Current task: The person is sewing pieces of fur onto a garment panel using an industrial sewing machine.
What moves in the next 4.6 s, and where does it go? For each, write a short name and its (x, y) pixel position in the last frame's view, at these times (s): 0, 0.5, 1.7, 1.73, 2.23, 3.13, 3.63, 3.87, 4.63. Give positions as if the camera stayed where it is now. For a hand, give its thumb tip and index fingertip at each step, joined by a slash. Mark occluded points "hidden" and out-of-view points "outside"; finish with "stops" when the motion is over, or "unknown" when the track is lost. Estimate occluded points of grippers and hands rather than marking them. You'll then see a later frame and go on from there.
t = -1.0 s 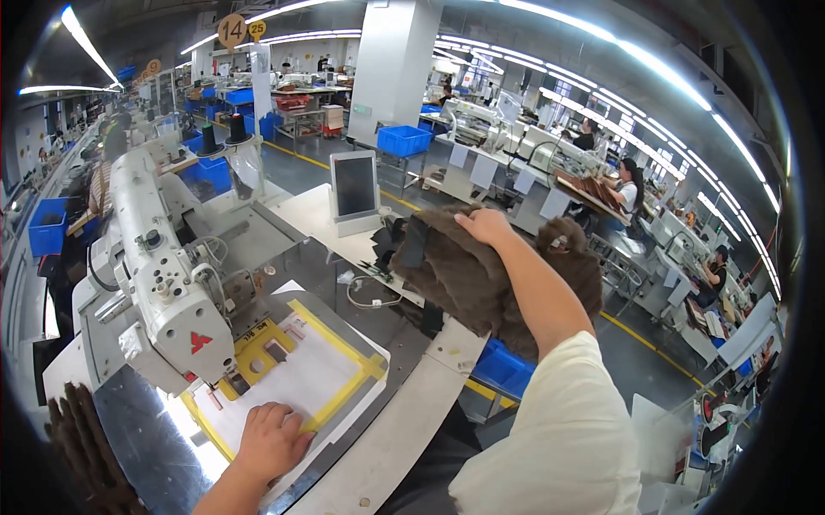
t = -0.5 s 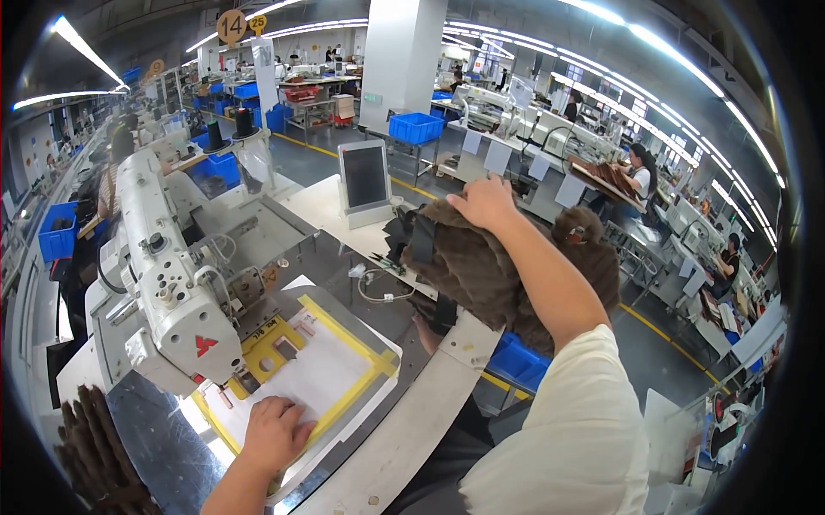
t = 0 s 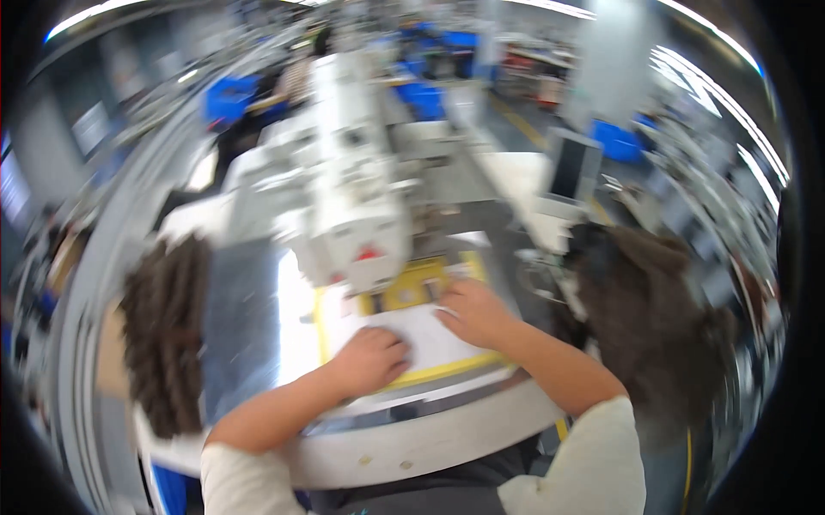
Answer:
brown fur panel with black and grey lining: hidden hidden outside outside outside outside outside (162, 493) (435, 408)
left hand: (404, 369)/(404, 354) (170, 412)/(171, 416) outside outside outside outside outside (146, 503)/(140, 501) (366, 401)/(338, 347)
right hand: (439, 315)/(443, 307) (432, 331)/(437, 330) (431, 332)/(441, 331) (431, 333)/(440, 331) (430, 334)/(439, 333) (429, 338)/(438, 337) (428, 339)/(437, 336) (422, 344)/(429, 341) (498, 399)/(504, 380)

